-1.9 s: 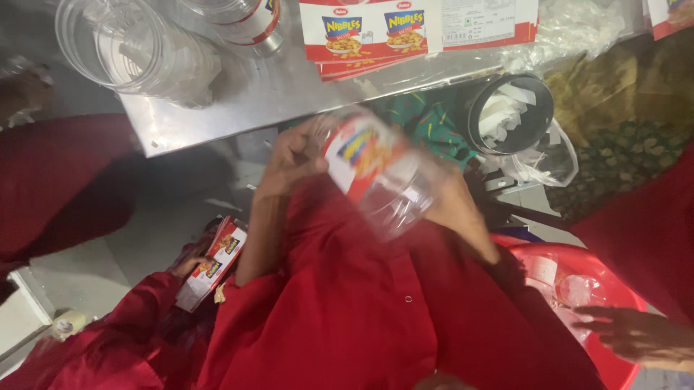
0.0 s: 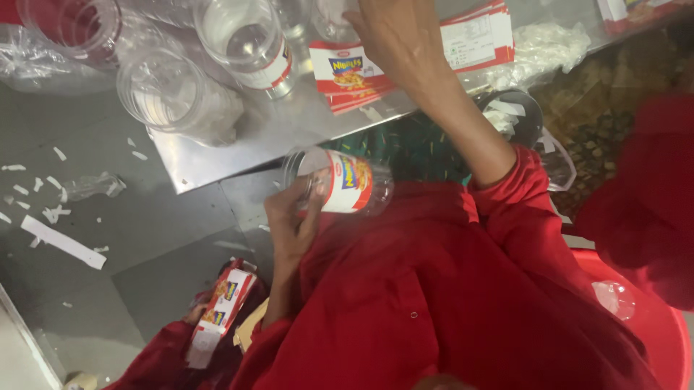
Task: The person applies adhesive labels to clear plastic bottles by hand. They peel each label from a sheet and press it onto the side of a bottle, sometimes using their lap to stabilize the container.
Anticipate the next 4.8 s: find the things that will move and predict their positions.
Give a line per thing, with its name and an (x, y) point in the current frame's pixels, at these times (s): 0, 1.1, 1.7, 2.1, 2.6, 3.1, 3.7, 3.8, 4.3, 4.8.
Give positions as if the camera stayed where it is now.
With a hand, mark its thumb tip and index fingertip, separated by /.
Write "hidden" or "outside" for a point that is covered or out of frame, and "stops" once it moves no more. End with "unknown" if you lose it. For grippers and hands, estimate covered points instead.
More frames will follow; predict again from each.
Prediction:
clear jar with Nibbles label: (338, 182) (377, 194) (407, 192) (452, 245) hidden hidden hidden hidden hidden hidden
clear jar with Nibbles label: (338, 17) (509, 145) (648, 351) hidden hidden hidden hidden hidden hidden hidden
stack of red and white Nibbles labels: (418, 56) (418, 56) (418, 56) (418, 56) (418, 56) (418, 56) (399, 76) (398, 81) (398, 77) (394, 82)
left hand: (321, 186)/(324, 172) (355, 187)/(359, 178) (390, 185)/(392, 174) (431, 262)/(440, 244) (425, 218)/(432, 204) (403, 198)/(410, 182) (352, 124)/(304, 58) (353, 125)/(311, 64) (365, 124)/(337, 78) (384, 113)/(359, 50)
right hand: (356, 12)/outside (547, 199)/(562, 184) (621, 345)/(641, 347) (440, 274)/(479, 208) (509, 303)/(526, 272) (400, 134)/(406, 88) (379, 116)/(366, 56) (385, 115)/(374, 57) (407, 103)/(396, 47) (398, 109)/(395, 40)

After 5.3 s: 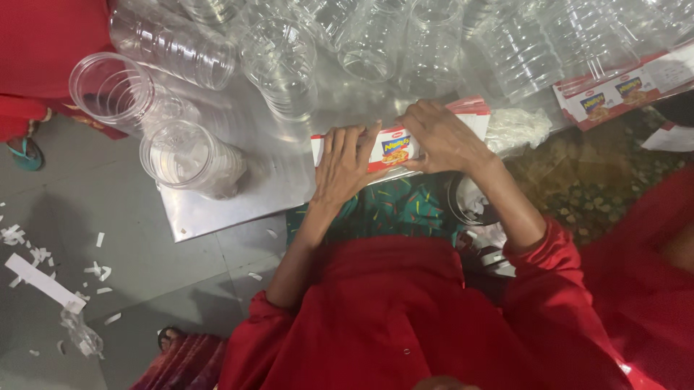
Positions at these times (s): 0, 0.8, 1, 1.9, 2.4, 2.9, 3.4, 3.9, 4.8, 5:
stack of red and white Nibbles labels: (399, 143) (401, 144) (402, 145) (397, 140) (400, 143) (399, 140) (395, 164) (399, 172) (401, 153) (405, 134)
left hand: (390, 168)/(376, 122) (389, 165)/(382, 124) (392, 165)/(382, 124) (390, 163)/(385, 117) (390, 171)/(388, 124) (390, 175)/(378, 122) (393, 194)/(374, 168) (391, 209)/(374, 184) (381, 184)/(395, 124) (381, 178)/(380, 115)
right hand: (406, 165)/(403, 123) (406, 163)/(404, 127) (414, 163)/(414, 128) (405, 158)/(408, 122) (424, 163)/(421, 122) (431, 165)/(416, 118) (402, 188)/(388, 145) (408, 188)/(404, 139) (424, 165)/(430, 121) (438, 152)/(441, 100)

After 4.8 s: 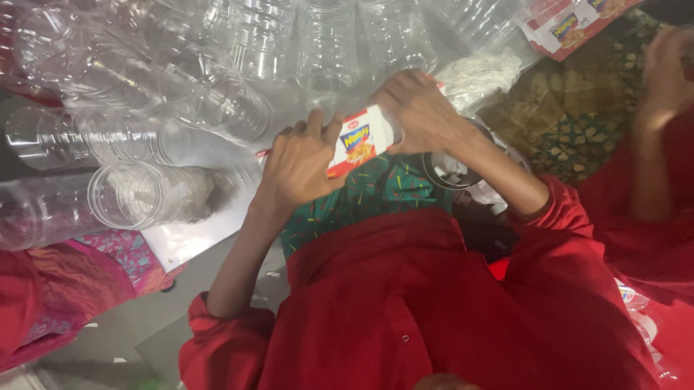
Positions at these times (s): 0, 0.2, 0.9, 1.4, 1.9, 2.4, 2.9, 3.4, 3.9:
stack of red and white Nibbles labels: (358, 139) (357, 119) (354, 124) stops
clear plastic jar: (219, 103) (219, 103) (206, 149) (246, 166) (222, 170) stops
clear plastic jar: (65, 139) (65, 139) (65, 139) (65, 139) (65, 139) (65, 139) (63, 197) (50, 208) (87, 170)
left hand: (339, 176)/(336, 112) (340, 169)/(320, 107) (259, 152)/(160, 163) (270, 168)/(207, 162) (230, 175)/(240, 142) (260, 225)/(271, 198) (80, 192)/(36, 190) (14, 206)/(28, 183) (70, 229)/(53, 195)
right hand: (383, 146)/(377, 100) (393, 129)/(381, 76) (334, 165)/(317, 124) (339, 155)/(323, 134) (328, 166)/(313, 130) (328, 168)/(313, 132) (328, 164)/(313, 129) (329, 166)/(316, 132) (331, 163)/(321, 132)

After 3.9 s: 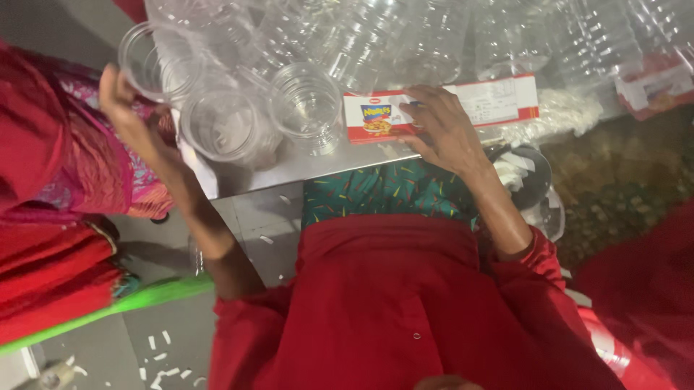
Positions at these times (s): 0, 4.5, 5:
clear plastic jar for paper scraps: (230, 129) (631, 220) (652, 230)
right hand: (401, 141)/(403, 106) (603, 223)/(660, 210) outside

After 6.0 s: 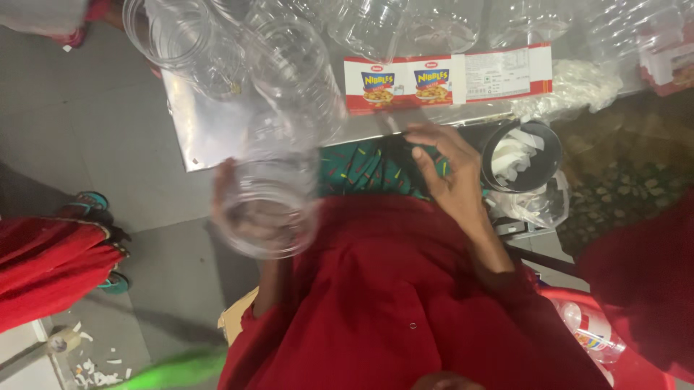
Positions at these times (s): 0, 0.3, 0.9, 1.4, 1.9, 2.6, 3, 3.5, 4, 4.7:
clear plastic jar for paper scraps: (271, 200) (192, 162) (211, 69) stops
single Nibbles label with white backing: hidden hidden (448, 76) (444, 62) (435, 77) (443, 74) (403, 91) (407, 64) (436, 100) (436, 206)
left hand: (308, 197)/(234, 202) (241, 166)/(149, 176) (324, 145)/(210, 130) (323, 132)/(214, 112) (322, 145)/(238, 136) (387, 138)/(355, 99) (380, 146)/(364, 111) (392, 173)/(354, 104) (432, 167)/(416, 118) (428, 201)/(422, 164)
right hand: (414, 151)/(412, 135) (390, 127)/(402, 83) (400, 109)/(400, 87) (419, 84)/(418, 74) (403, 110)/(404, 98) (421, 108)/(418, 92) (390, 118)/(391, 102) (444, 94)/(436, 97) (465, 124)/(455, 124) (443, 203)/(449, 194)

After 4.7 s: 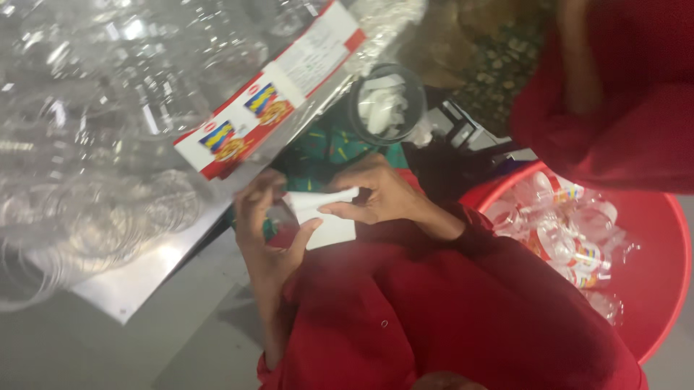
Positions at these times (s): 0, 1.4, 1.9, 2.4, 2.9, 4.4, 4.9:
single Nibbles label with white backing: hidden hidden hidden hidden (271, 93) (275, 103) (227, 150)
left hand: (313, 219)/(278, 199) (325, 198)/(318, 181) (317, 203)/(308, 183) (314, 200)/(302, 183) (311, 201)/(295, 185) (257, 190)/(185, 182) (256, 211)/(211, 183)
right hand: (330, 207)/(330, 196) (384, 132)/(380, 122) (375, 127)/(371, 122) (392, 122)/(383, 124) (387, 108)/(383, 103) (263, 152)/(248, 147) (218, 195)/(201, 184)

